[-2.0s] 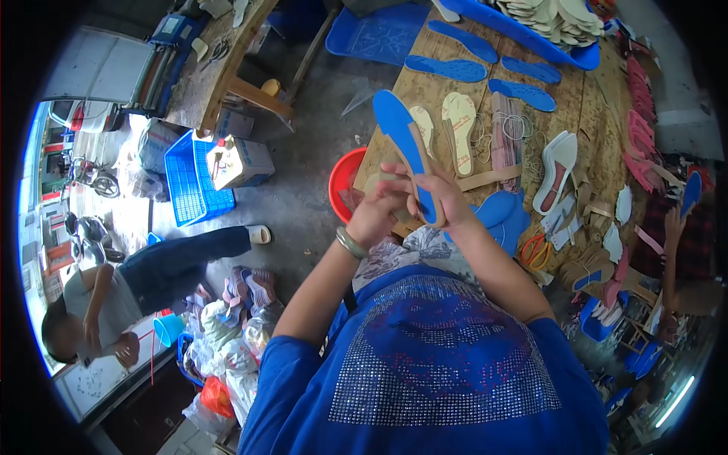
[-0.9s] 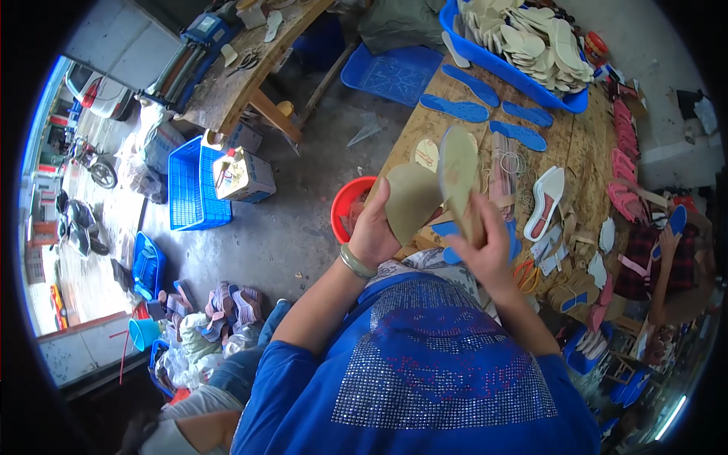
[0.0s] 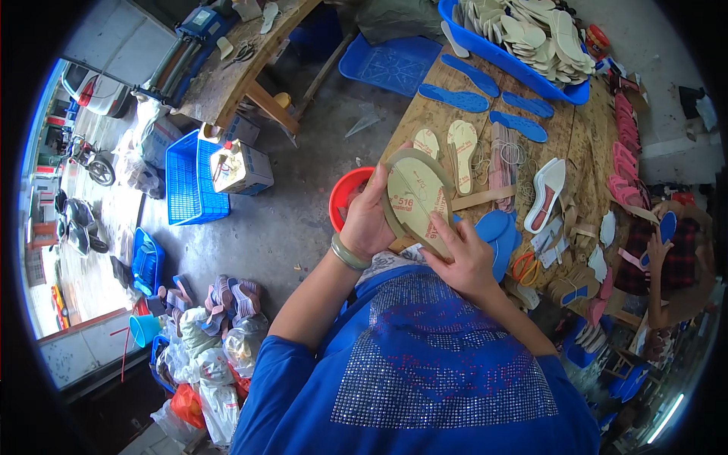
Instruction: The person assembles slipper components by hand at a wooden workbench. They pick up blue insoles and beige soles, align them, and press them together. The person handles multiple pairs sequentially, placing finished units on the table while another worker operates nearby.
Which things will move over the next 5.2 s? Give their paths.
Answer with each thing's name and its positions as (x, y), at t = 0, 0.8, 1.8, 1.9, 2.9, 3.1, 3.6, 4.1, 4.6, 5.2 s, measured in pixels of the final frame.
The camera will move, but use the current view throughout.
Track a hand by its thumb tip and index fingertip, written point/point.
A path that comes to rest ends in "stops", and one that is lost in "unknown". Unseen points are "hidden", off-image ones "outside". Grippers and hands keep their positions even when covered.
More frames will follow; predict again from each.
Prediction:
blue insole with tan edging and printed beige underside: (423, 207) (428, 215) (432, 156) stops
olive-tan rounded toe pieces: (407, 188) (417, 192) (394, 201) (393, 201) (411, 189) (391, 176) (425, 221) (417, 212) (443, 240) (394, 183)
left hand: (381, 163)/(414, 148) (398, 180)/(421, 171) (383, 207)/(368, 207) (383, 209)/(371, 209) (397, 185)/(406, 187) (369, 175)/(378, 168) (412, 204)/(418, 201) (398, 202)/(407, 197) (425, 229)/(449, 226) (381, 173)/(382, 166)
right hand: (428, 252)/(435, 214) (435, 258)/(438, 222) (422, 192)/(425, 178) (416, 196)/(419, 179) (472, 191)/(459, 179) (463, 208)/(464, 204) (439, 216)/(434, 205) (465, 230)/(466, 216) (440, 240)/(440, 226) (504, 238)/(500, 236)

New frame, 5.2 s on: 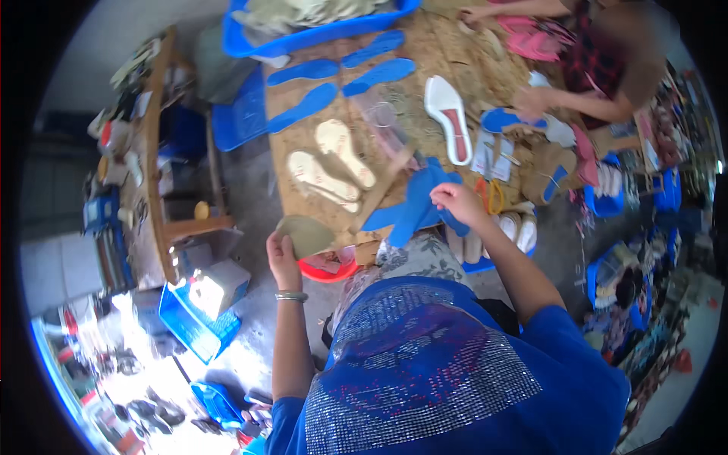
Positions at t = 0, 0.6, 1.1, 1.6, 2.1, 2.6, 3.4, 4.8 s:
olive-tan rounded toe pieces: (304, 235) (303, 240) (304, 238) (304, 238) (305, 243) (303, 252) stops
white paper note: (493, 156) (493, 156) (510, 151) (536, 154) (482, 54) (457, 62) stops
left hand: (286, 239)/(283, 231) (298, 245)/(287, 240) (300, 239)/(287, 237) (300, 240)/(286, 237) (300, 246)/(286, 241) (299, 252)/(285, 248) stops
right hand: (436, 196)/(433, 196) (499, 171)/(505, 174) (511, 161)/(512, 165) (542, 170)/(540, 170) (464, 75)/(461, 72) (438, 84)/(436, 88) (476, 81)/(475, 80) (470, 76)/(464, 72)

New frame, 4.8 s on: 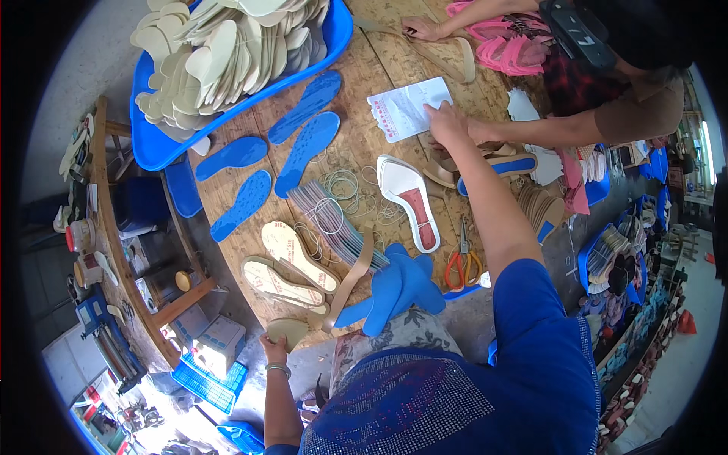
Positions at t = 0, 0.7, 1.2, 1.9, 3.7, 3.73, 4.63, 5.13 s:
white paper note: (409, 109) (401, 122) stops
right hand: (434, 117)/(427, 110) outside outside outside (470, 441)/(436, 438) (469, 440)/(435, 437) (443, 415)/(420, 402) (330, 77)/(334, 42)

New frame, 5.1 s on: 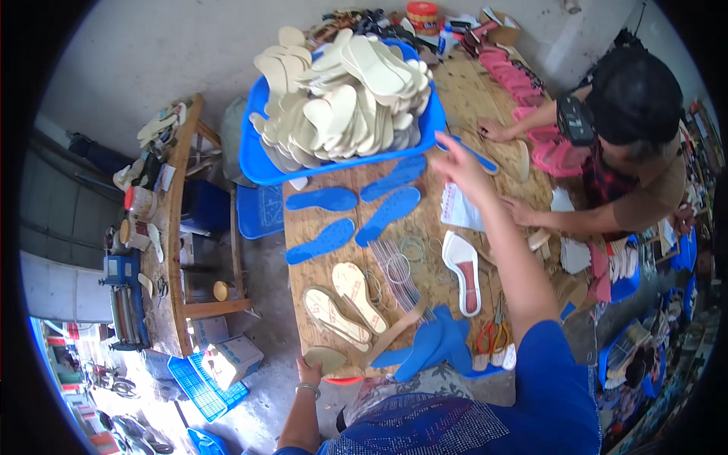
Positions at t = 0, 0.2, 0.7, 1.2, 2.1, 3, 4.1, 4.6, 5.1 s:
blue insole with tan edging: (472, 155) (472, 155) (472, 155) (472, 155) (468, 145) (485, 125) (506, 316) (503, 300) (497, 300)
right hand: (433, 162)/(437, 136) (419, 92)/(416, 63) (383, 63)/(368, 41) (461, 106)/(459, 95) (484, 168)/(490, 160) (492, 145)/(492, 139) (494, 347)/(500, 328) (497, 331)/(498, 320) (497, 331)/(498, 319)

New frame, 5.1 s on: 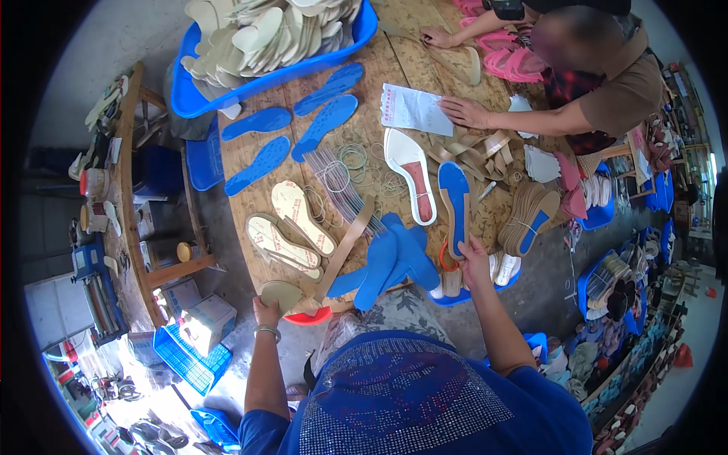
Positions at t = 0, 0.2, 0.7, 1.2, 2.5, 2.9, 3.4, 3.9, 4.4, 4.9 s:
blue insole with tan edging: (456, 208) (464, 205) (466, 214) (464, 213) (477, 151) (460, 226) (456, 226) (461, 221) stops
right hand: (461, 244)/(461, 231) (465, 242)/(465, 230) (458, 254)/(460, 238) (458, 254)/(461, 239) (487, 184)/(493, 174) (472, 257)/(472, 249) (465, 257)/(464, 247) (469, 251)/(470, 241) (472, 247)/(477, 238) (474, 248)/(478, 238)

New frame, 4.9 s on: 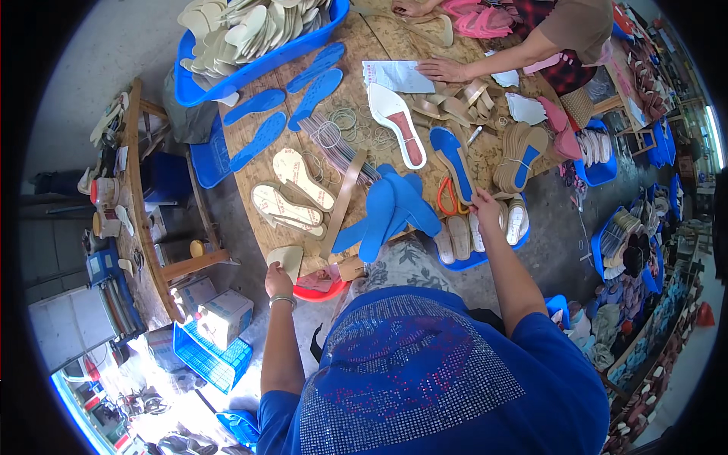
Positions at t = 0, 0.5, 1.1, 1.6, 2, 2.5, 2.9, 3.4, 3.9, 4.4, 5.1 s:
white paper note: (398, 76) (398, 76) (398, 76) (398, 76) (398, 76) (398, 76) (398, 76) (398, 76) (329, 79) (374, 62) (412, 90)
blue insole with tan edging: (454, 164) (409, 147) (305, 234) (302, 251) (304, 249) (307, 247) (267, 238) (289, 270) (294, 280) (301, 258) (393, 181)
left hand: (279, 269)/(279, 264) (318, 237)/(317, 229) (318, 246)/(318, 229) (313, 273)/(311, 242) (314, 271)/(315, 247) (307, 242)/(315, 233) (263, 228)/(281, 222) (280, 263)/(293, 256) (289, 274)/(299, 267) (299, 253)/(308, 247) (400, 185)/(399, 177)
right hand: (472, 196)/(475, 187) (446, 196)/(446, 182) (328, 240)/(321, 228) (321, 274)/(320, 264) (321, 270)/(320, 254) (328, 222)/(323, 218) (312, 31)/(308, 21) outside (329, 95)/(317, 79) (388, 58)/(386, 55) (426, 98)/(427, 94)

